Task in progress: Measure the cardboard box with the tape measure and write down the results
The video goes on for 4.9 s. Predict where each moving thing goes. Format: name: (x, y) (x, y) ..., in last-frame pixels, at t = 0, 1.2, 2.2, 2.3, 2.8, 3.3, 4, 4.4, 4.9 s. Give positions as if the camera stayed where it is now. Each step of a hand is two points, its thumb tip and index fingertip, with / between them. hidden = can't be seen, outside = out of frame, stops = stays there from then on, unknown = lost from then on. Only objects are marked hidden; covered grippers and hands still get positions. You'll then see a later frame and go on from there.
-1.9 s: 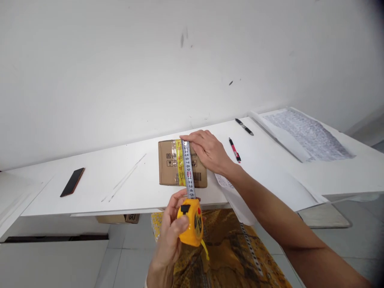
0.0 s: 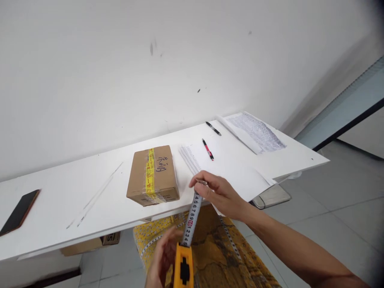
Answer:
yellow tape measure: (184, 267) (203, 164) (202, 169) stops
red and black pen: (208, 150) (204, 126) (202, 132) stops
left hand: (188, 281)/(176, 226) (209, 158)/(202, 152) (207, 157)/(197, 149) stops
right hand: (193, 187)/(189, 191) (196, 129)/(199, 132) (192, 140)/(196, 141) stops

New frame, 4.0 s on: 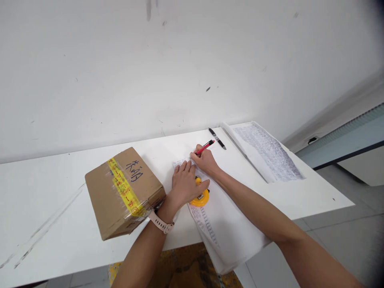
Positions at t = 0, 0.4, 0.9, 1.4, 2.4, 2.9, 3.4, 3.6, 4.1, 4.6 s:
cardboard box with yellow tape: (124, 193) (124, 193) (124, 193) (124, 193) (124, 193) (108, 245) (116, 262) outside stops
yellow tape measure: (200, 194) (200, 194) (200, 194) (200, 195) outside outside outside outside outside outside
red and black pen: (205, 147) (205, 148) (205, 147) (211, 156) hidden hidden hidden hidden hidden hidden
right hand: (192, 154)/(197, 156) (193, 154)/(197, 155) (193, 154)/(198, 155) (201, 153)/(201, 153) (124, 214)/(151, 199) (78, 213)/(99, 198) (112, 174)/(132, 179) (117, 169)/(136, 174) (138, 141)/(149, 155) (154, 213)/(171, 216)

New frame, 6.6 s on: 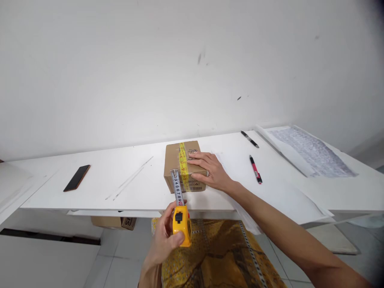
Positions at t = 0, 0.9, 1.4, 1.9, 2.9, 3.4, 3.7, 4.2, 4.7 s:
cardboard box with yellow tape: (184, 166) (180, 156) (180, 154) (181, 150) (176, 157) stops
yellow tape measure: (181, 226) (186, 181) (195, 189) (189, 189) (219, 232) (256, 176) (239, 163) (234, 171) (234, 172)
red and black pen: (256, 170) (256, 170) (256, 170) (256, 170) (256, 170) (256, 170) (257, 166) (245, 136) (239, 143)
left hand: (182, 233)/(183, 202) (186, 177)/(189, 169) (198, 189)/(193, 171) (192, 192)/(190, 177) (222, 261)/(214, 219) (265, 188)/(255, 154) (246, 167)/(241, 155) (241, 162)/(233, 156) (242, 168)/(233, 161)
right hand: (191, 174)/(187, 162) (181, 139)/(184, 142) (178, 131)/(187, 138) (178, 128)/(189, 135) (231, 144)/(215, 147) (269, 155)/(255, 160) (250, 155)/(255, 157) (247, 138)/(244, 133) (225, 140)/(227, 146)

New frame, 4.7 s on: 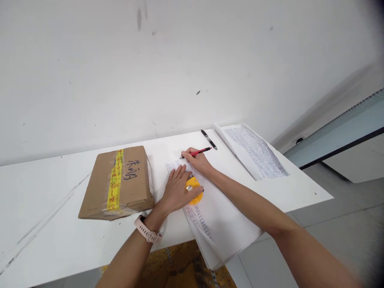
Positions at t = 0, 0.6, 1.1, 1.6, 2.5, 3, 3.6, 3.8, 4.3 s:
red and black pen: (199, 152) (198, 151) (197, 151) (198, 151) (198, 150) (198, 150) (199, 150) (204, 152) (220, 183)
right hand: (183, 152)/(186, 157) (185, 156)/(191, 159) (185, 158)/(192, 159) (185, 156)/(192, 158) (187, 156)/(192, 158) (187, 156)/(193, 158) (187, 156)/(192, 157) (191, 151)/(195, 154) (214, 172)/(203, 169)

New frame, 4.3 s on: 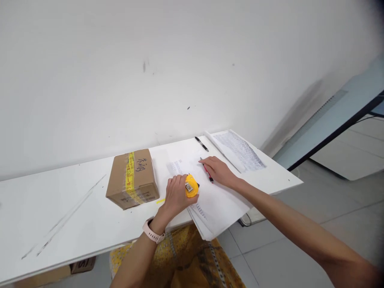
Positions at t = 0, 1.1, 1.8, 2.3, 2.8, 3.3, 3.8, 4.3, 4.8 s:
yellow tape measure: (191, 186) (127, 274) outside outside (135, 271) (62, 261) (89, 194) (82, 201) (77, 204)
red and black pen: (207, 170) (199, 184) stops
left hand: (196, 195)/(191, 179) (141, 281)/(132, 244) outside/(141, 252) outside/(135, 266) (109, 284)/(136, 247) (50, 261)/(81, 222) (78, 183)/(94, 186) (73, 192)/(90, 193) (69, 196)/(86, 195)
right hand: (205, 166)/(197, 166) (111, 263)/(127, 238) (118, 149)/(133, 153) (126, 158)/(134, 158) (126, 154)/(136, 159) (146, 167)/(155, 171) (142, 178)/(151, 183) (141, 178)/(149, 178) (141, 178)/(148, 178)

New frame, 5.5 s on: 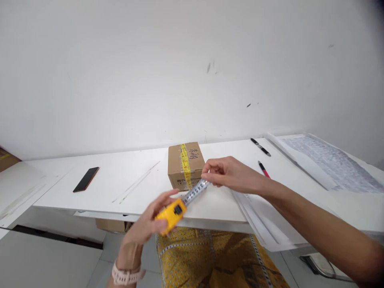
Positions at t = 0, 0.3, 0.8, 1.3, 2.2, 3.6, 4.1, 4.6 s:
cardboard box with yellow tape: (186, 166) (186, 166) (194, 172) (195, 175) (192, 165) (181, 168) stops
yellow tape measure: (170, 216) (168, 224) (162, 200) (184, 201) (201, 212) hidden (265, 237) (261, 171)
left hand: (169, 219)/(179, 196) (165, 230)/(173, 200) (162, 200)/(163, 183) (183, 203)/(184, 182) (204, 207)/(200, 189) unknown
right hand: (202, 177)/(206, 181) (204, 171)/(199, 160) (207, 168)/(205, 159) (203, 151)/(201, 157) (203, 143)/(189, 144) (215, 166)/(200, 160) (285, 188)/(268, 199) (264, 159)/(268, 158)

